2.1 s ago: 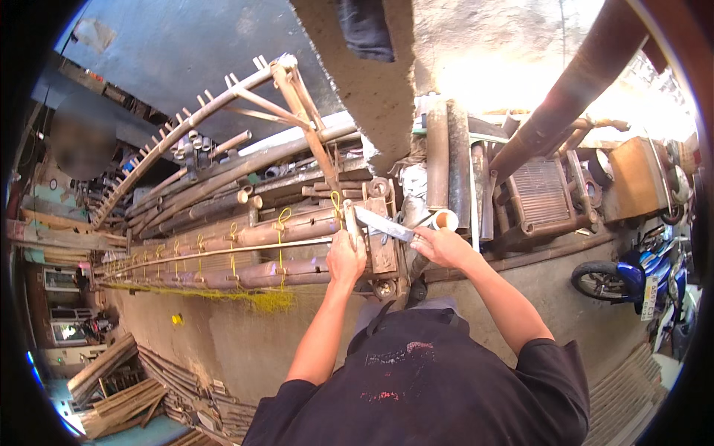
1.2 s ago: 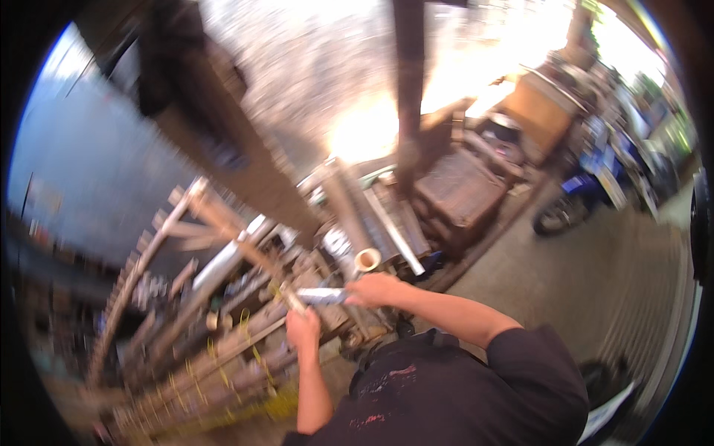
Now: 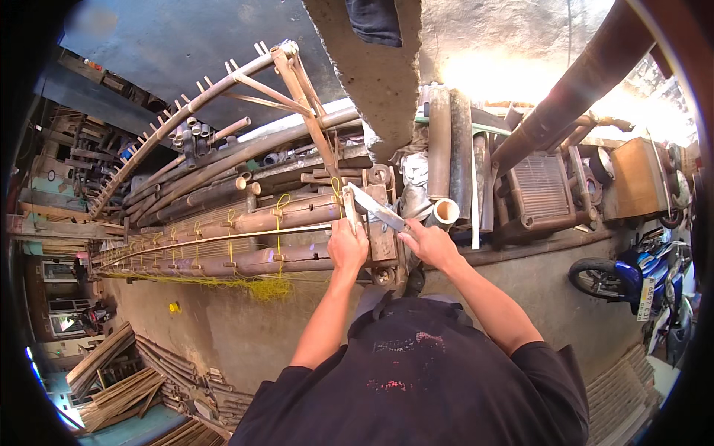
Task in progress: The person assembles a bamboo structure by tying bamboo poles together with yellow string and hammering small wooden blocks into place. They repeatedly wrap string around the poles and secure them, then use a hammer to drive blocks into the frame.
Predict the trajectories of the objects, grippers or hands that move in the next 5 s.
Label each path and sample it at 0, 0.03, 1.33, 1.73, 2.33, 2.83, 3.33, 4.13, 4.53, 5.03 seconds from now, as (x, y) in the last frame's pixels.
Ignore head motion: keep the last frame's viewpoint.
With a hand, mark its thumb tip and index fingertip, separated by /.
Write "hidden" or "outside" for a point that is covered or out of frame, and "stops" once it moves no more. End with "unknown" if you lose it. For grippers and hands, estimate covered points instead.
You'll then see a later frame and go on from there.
machete: (386, 215) (387, 217) (414, 300) (330, 291) (349, 291) (371, 263) (393, 267) (346, 276) (338, 267) (351, 277)
wooden block with crosspiece: (350, 212) (351, 214) (305, 199) (294, 210) (310, 210) (323, 236) (336, 262) (327, 282) stops
left hand: (359, 225)/(351, 226) (359, 225)/(351, 226) (286, 189)/(314, 198) (277, 204)/(302, 214) (292, 201)/(319, 209) (311, 220)/(331, 233) (332, 251)/(340, 268) (318, 267)/(331, 285) stops
right hand: (402, 236)/(409, 223) (402, 237)/(409, 223) (361, 319)/(378, 295) (334, 333)/(354, 318) (344, 337)/(363, 325) (358, 314)/(377, 301) (371, 311)/(389, 299) (347, 315)/(360, 298) (351, 310)/(354, 286) (345, 306)/(341, 285)

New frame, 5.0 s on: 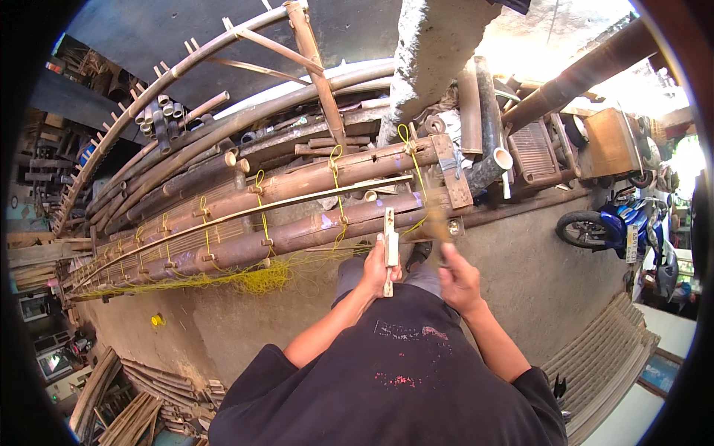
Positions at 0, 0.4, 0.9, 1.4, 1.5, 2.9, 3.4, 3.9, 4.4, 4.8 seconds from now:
machete: (441, 232) (408, 226) (420, 225) (424, 226) (407, 236) (483, 199) (468, 174) (461, 187) (455, 189) (455, 187)
wooden block with crosspiece: (390, 250) (390, 249) (389, 248) (387, 250) (387, 246) (428, 204) (431, 177) (423, 171) stops
left hand: (378, 235)/(395, 250) (378, 236)/(393, 253) (377, 234)/(393, 249) (375, 233)/(388, 250) (374, 233)/(387, 250) (420, 196)/(421, 203) (435, 166)/(420, 173) (419, 135)/(409, 131) (417, 137)/(408, 145) (422, 134)/(405, 143)
right hand: (435, 266)/(434, 241) (429, 272)/(425, 248) (434, 274)/(430, 251) (429, 280)/(431, 256) (423, 283)/(422, 259) (455, 258)/(463, 235) (438, 217)/(449, 207) (427, 219)/(439, 211) stops

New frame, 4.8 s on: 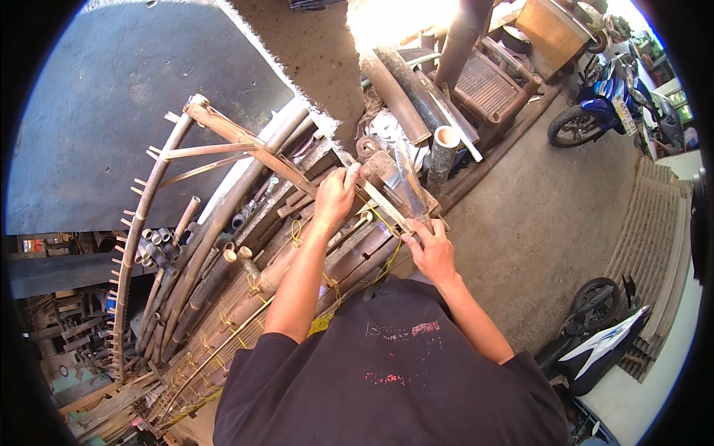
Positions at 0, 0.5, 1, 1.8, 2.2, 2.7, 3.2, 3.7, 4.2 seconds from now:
machete: (414, 194) (412, 193) (415, 193) (420, 219) (424, 220) (416, 209) (410, 215) (425, 214) (490, 137)
left hand: (356, 167)/(349, 180) (362, 167)/(354, 170) stops
right hand: (403, 238)/(410, 222) (404, 235)/(411, 221) (406, 240)/(412, 223) (434, 260)/(444, 233) (451, 244)/(454, 223) (447, 232)/(446, 211) (448, 237)/(446, 218) (444, 236)/(444, 215) (451, 180)/(457, 177)

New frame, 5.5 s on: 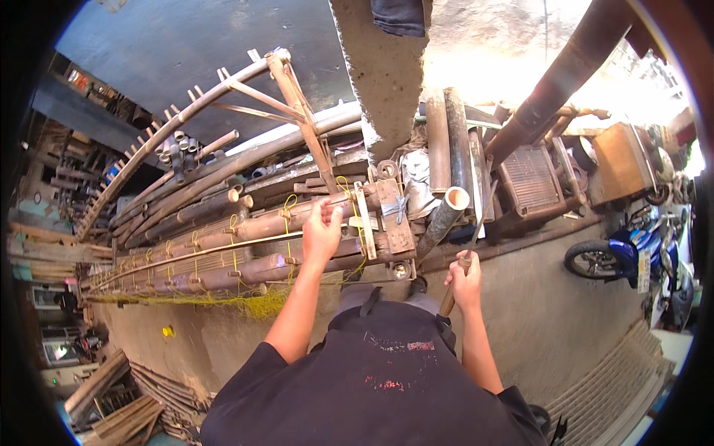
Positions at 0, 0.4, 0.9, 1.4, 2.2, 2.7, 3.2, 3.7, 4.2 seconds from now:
machete: (477, 229) (422, 210) (403, 202) (403, 195) (388, 219) (396, 213) (395, 202) (439, 219) (411, 222)
left hand: (341, 210)/(331, 202) (366, 241)/(354, 231) (387, 251)/(366, 248) (381, 240)/(364, 235) (379, 233)/(369, 232) (379, 233)/(368, 233) (376, 230)/(366, 229) (338, 240)/(337, 234) (353, 233)/(358, 219)
right hand: (452, 263)/(458, 255) (440, 251)/(444, 224) (435, 236)/(431, 214) (424, 228)/(423, 205) (420, 233)/(420, 214) (419, 229)/(422, 212) (422, 229)/(427, 212) (435, 256)/(441, 243) (378, 263)/(389, 248)

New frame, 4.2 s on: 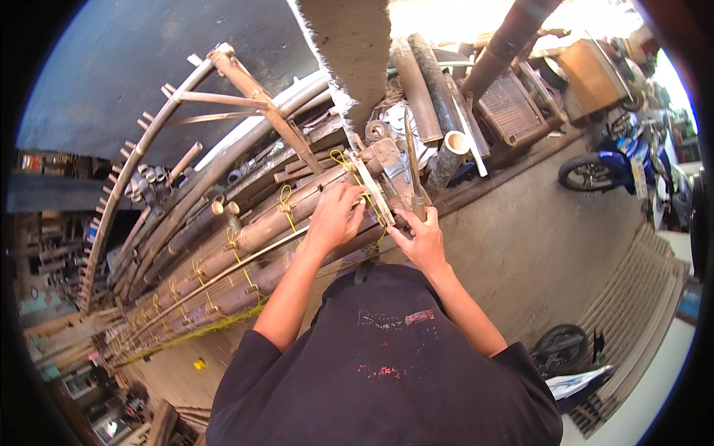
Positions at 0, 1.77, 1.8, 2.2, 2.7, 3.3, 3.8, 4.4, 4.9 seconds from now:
machete: (415, 178) (397, 273) (397, 272) (399, 269) (405, 269) (405, 266) (408, 270) (412, 234) (417, 218)
long thin bamboo strip: (210, 282) hidden hidden hidden hidden hidden hidden (174, 304) (190, 289)
left hand: (360, 207)/(362, 192) (367, 201)/(377, 197) (367, 200)/(378, 196) (368, 199)/(380, 192) (372, 198)/(381, 193) (369, 202)/(380, 193) (370, 202)/(380, 193) (375, 186)/(373, 171) (371, 180)/(372, 173)
right hand: (394, 230)/(401, 211) (405, 317)/(416, 299) (405, 316)/(416, 297) (403, 308)/(416, 290) (412, 306)/(424, 288) (418, 303)/(429, 291) (425, 315)/(431, 299) (416, 273)/(424, 258) (442, 257)/(446, 240)

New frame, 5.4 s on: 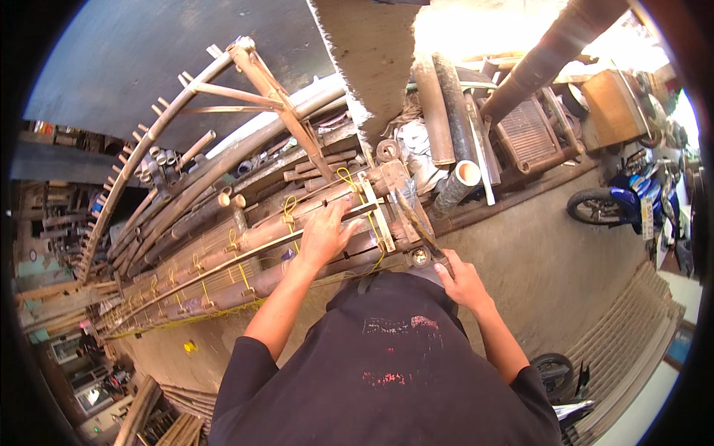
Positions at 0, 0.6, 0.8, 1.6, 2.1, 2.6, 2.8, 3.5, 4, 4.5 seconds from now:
machete: (422, 231) (422, 209) (414, 210) (410, 219) (407, 221) (429, 246) (424, 253) (415, 252) (409, 250) (398, 255)
long thin bamboo strip: (206, 273) (205, 283) (204, 288) (203, 285) (203, 284) (211, 281) (210, 275) (194, 291) hidden hidden
left hand: (357, 218)/(349, 206) (355, 224)/(347, 216) (359, 230)/(352, 226) (355, 219)/(345, 212) (353, 208)/(343, 189) (364, 223)/(377, 209) (360, 223)/(377, 208) (378, 218)/(387, 201) stops
right hand: (438, 268)/(441, 254) (443, 249)/(445, 230) (435, 250)/(437, 230) (424, 260)/(430, 241) (418, 264)/(428, 242) (439, 284)/(449, 264) (443, 281)/(451, 264) (405, 293)/(423, 270) (390, 301)/(402, 277) (388, 301)/(399, 279)

